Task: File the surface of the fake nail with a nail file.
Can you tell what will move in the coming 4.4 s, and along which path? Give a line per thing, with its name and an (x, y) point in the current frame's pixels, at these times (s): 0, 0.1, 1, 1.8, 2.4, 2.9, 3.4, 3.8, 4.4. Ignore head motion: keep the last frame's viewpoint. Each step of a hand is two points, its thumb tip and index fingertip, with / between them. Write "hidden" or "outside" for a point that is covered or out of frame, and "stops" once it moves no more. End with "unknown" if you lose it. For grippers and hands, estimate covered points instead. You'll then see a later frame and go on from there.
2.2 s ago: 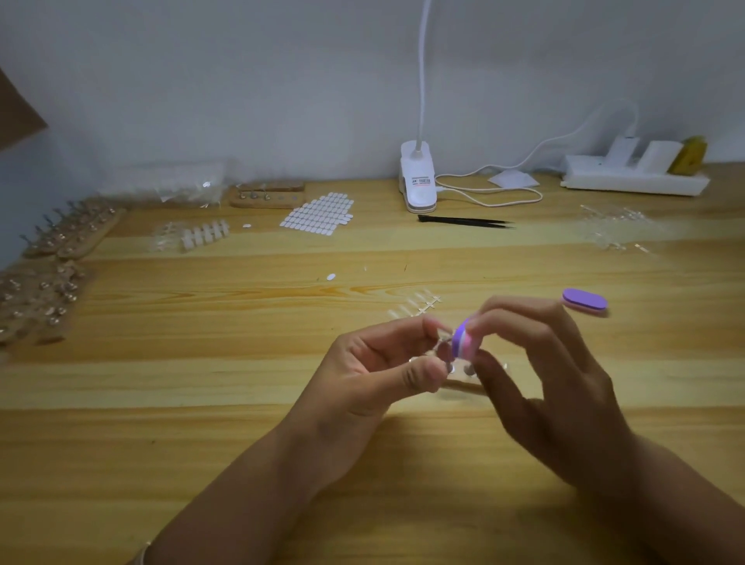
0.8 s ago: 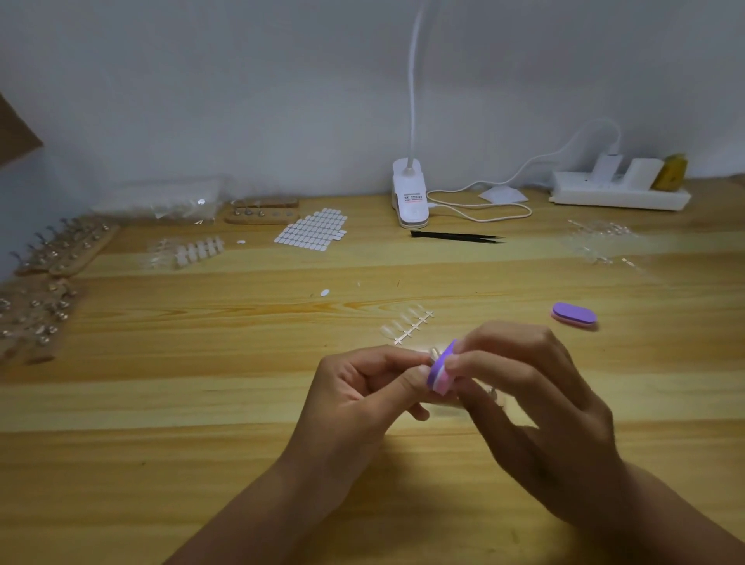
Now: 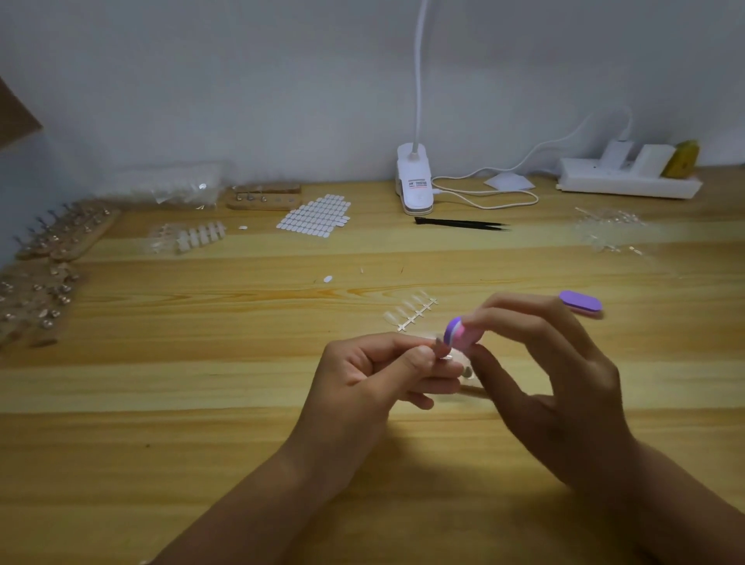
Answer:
purple and pink nail buffer: (460, 334) (442, 353) (443, 355) (439, 358) (441, 374) (480, 317) (479, 316) (449, 348) (433, 366)
clear fake nail: (440, 346) hidden hidden hidden (435, 350) (440, 349) (415, 337) hidden hidden
left hand: (429, 347)/(450, 348) (434, 348)/(457, 353) (430, 355)/(453, 380) (429, 359)/(440, 391) (438, 358)/(442, 394) (441, 355)/(449, 384) (425, 350)/(437, 332) (438, 360)/(452, 359) (446, 362)/(455, 358)
right hand: (468, 341)/(460, 325) (455, 356)/(450, 338) (464, 354)/(449, 341) (466, 348)/(440, 332) (464, 365)/(450, 349) (493, 318)/(487, 301) (491, 320)/(482, 305) (464, 351)/(450, 338) (453, 360)/(437, 345)

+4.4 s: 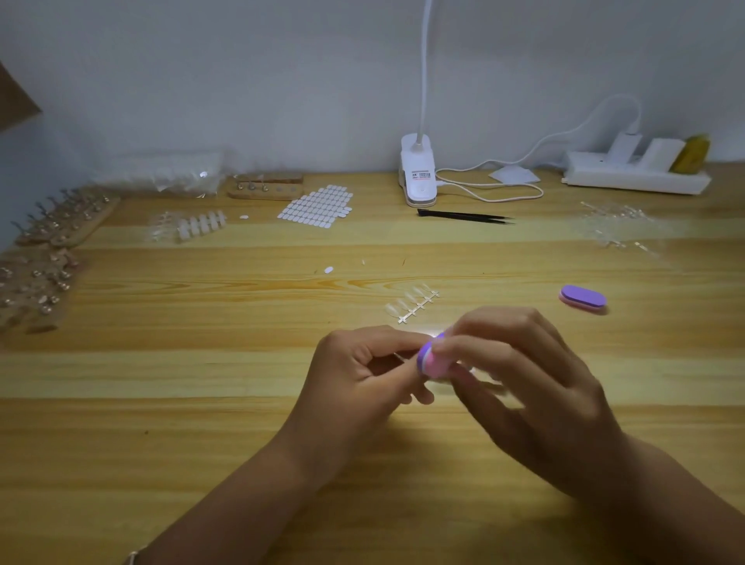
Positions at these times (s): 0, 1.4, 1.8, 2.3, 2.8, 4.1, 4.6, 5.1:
purple and pink nail buffer: (433, 359) (455, 331) (442, 358) (460, 342) (473, 323) (451, 375) (466, 321) (440, 342)
clear fake nail: hidden (433, 332) (438, 340) (442, 354) (437, 344) hidden (438, 346) (437, 349)
left hand: (447, 355)/(456, 351) (432, 346)/(444, 342) (444, 355)/(458, 365) (438, 355)/(463, 378) (426, 354)/(431, 380) (448, 363)/(445, 401) (427, 353)/(440, 364) (431, 357)/(444, 356)
right hand: (454, 352)/(438, 338) (465, 334)/(458, 319) (458, 354)/(448, 337) (467, 345)/(460, 324) (486, 328)/(477, 310) (480, 363)/(459, 346) (492, 321)/(469, 298) (472, 340)/(444, 321)

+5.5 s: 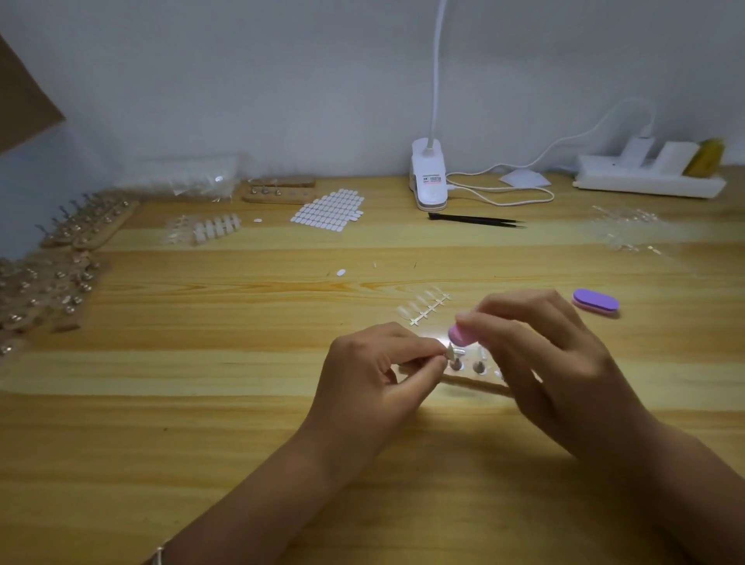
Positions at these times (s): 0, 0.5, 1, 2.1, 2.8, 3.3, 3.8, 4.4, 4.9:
purple and pink nail buffer: (462, 334) (480, 312) (501, 350) (542, 348) (465, 341) (456, 345) (474, 327) (492, 337) (504, 316)
clear fake nail: (449, 352) (444, 332) (443, 350) (469, 349) (449, 339) (449, 335) (448, 332) (468, 335) (469, 333)
small metal nail stand: (456, 362) (456, 362) (456, 362) (470, 370) (453, 361) (457, 365) (449, 350) (452, 341) (454, 342)
left hand: (442, 360)/(454, 356) (449, 336)/(451, 334) (455, 362)/(449, 360) (473, 384)/(464, 331) (458, 375)/(458, 341) (460, 369)/(461, 336) (456, 366)/(454, 332) (465, 351)/(476, 325) (467, 357)/(478, 327)
right hand: (493, 336)/(463, 316) (500, 314)/(483, 296) (496, 360)/(491, 348) (467, 360)/(469, 354) (482, 341)/(466, 308) (475, 349)/(463, 328) (484, 335)/(476, 316) (495, 339)/(503, 309) (509, 323)/(511, 302)

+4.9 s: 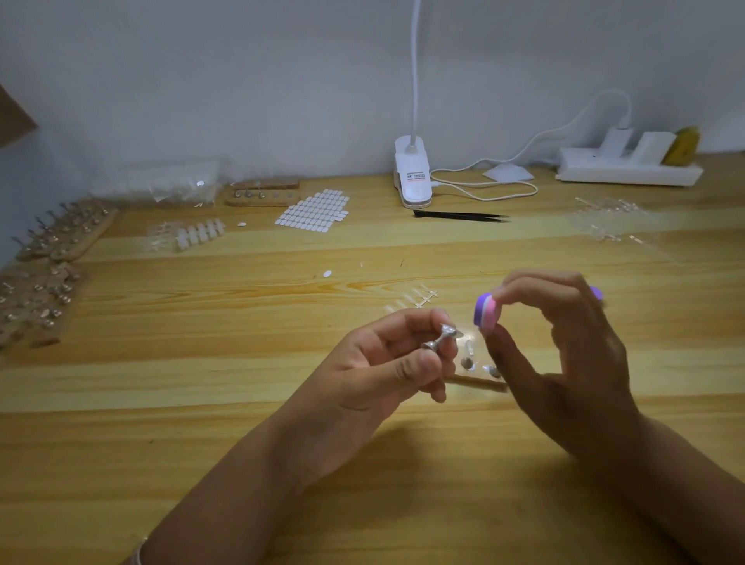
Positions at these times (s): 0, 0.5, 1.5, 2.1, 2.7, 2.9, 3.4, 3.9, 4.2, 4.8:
purple and pink nail buffer: (487, 312) (475, 322) (475, 351) (466, 350) (469, 323) (451, 338) (471, 311) (468, 317) (459, 324) (459, 322)
clear fake nail: (452, 331) (448, 333) (451, 332) (449, 331) (442, 327) (442, 328) (444, 331) (436, 334) stops
left hand: (449, 355)/(461, 325) (449, 359)/(461, 328) (446, 352)/(465, 325) (446, 350)/(465, 327) (444, 352)/(457, 322) (441, 352)/(460, 323) (450, 365)/(456, 331) (452, 364)/(444, 331) stops
right hand: (492, 319)/(493, 298) (485, 328)/(476, 314) (476, 353)/(479, 328) (473, 344)/(470, 331) (483, 324)/(470, 309) (476, 335)/(461, 315) (480, 318)/(468, 300) (479, 321)/(466, 310) (472, 330)/(456, 315) (474, 324)/(459, 311)

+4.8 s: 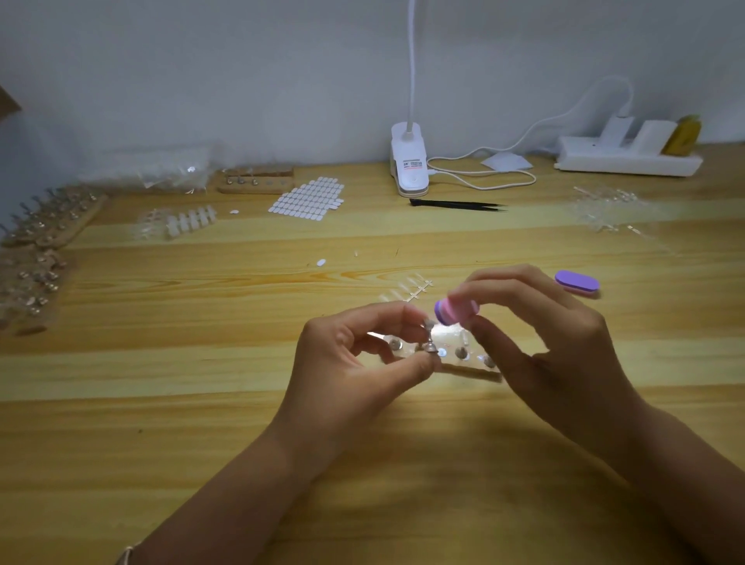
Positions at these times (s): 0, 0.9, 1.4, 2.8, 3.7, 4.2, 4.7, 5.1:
purple and pink nail buffer: (454, 310) (455, 310) (457, 313) (449, 324) (436, 342) (433, 348) (412, 373) (436, 351)
clear fake nail: (426, 325) (431, 325) (433, 333) (423, 342) hidden hidden hidden hidden
small metal nail stand: (430, 341) (431, 343) (436, 350) (431, 358) (431, 370) (433, 376) stops
left hand: (441, 358)/(436, 320) (439, 360)/(434, 321) (441, 364)/(440, 334) (433, 375)/(437, 343) (443, 387)/(441, 351) (445, 390)/(443, 358) (447, 397)/(447, 362) (444, 395)/(444, 357)
right hand: (468, 312)/(453, 299) (468, 316)/(456, 303) (478, 313)/(459, 303) (470, 323)/(448, 314) (470, 334)/(433, 329) (470, 342)/(433, 340) (446, 356)/(417, 359) (472, 351)/(439, 350)

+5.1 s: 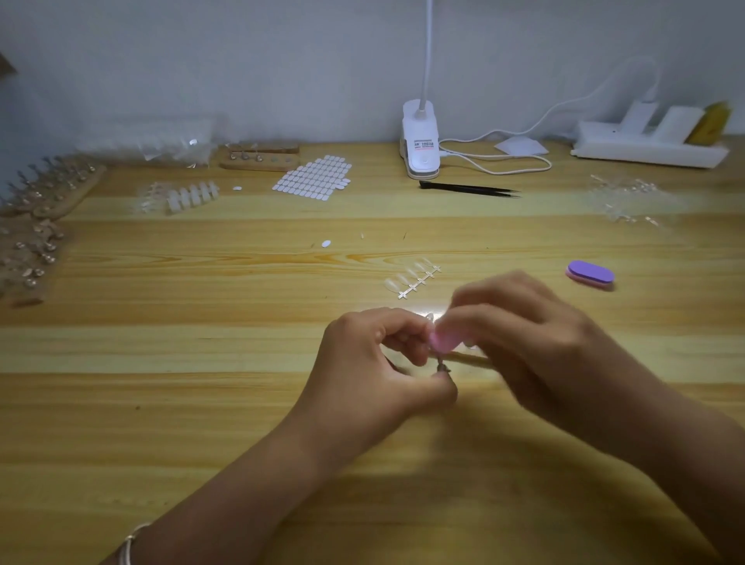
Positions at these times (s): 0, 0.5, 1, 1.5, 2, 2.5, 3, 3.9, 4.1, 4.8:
purple and pink nail buffer: (445, 338) (419, 353) (456, 319) (447, 329) (424, 350) (485, 286) (493, 281) (501, 284) (498, 283) (484, 316)
clear fake nail: hidden hidden (432, 344) (432, 340) (442, 325) (452, 308) (460, 299) (465, 307) (461, 308) (451, 294)
small metal nail stand: (441, 365) (442, 367) (438, 361) (437, 357) (443, 344) (449, 329) (453, 320) (457, 328) (453, 328) (446, 318)
left hand: (452, 383)/(454, 345) (451, 383)/(452, 346) (448, 378)/(447, 348) (449, 374)/(450, 343) (449, 375)/(459, 344) (454, 343)/(458, 302) (456, 332)/(459, 292) (460, 338)/(466, 302) (461, 340)/(465, 305) (455, 334)/(448, 277)
right hand: (482, 339)/(448, 337) (469, 350)/(432, 340) (488, 317)/(459, 312) (485, 325)/(453, 324) (468, 336)/(434, 335) (493, 295)/(486, 273) (502, 293)/(502, 269) (515, 286)/(492, 273) (519, 284)/(494, 274) (483, 344)/(443, 315)

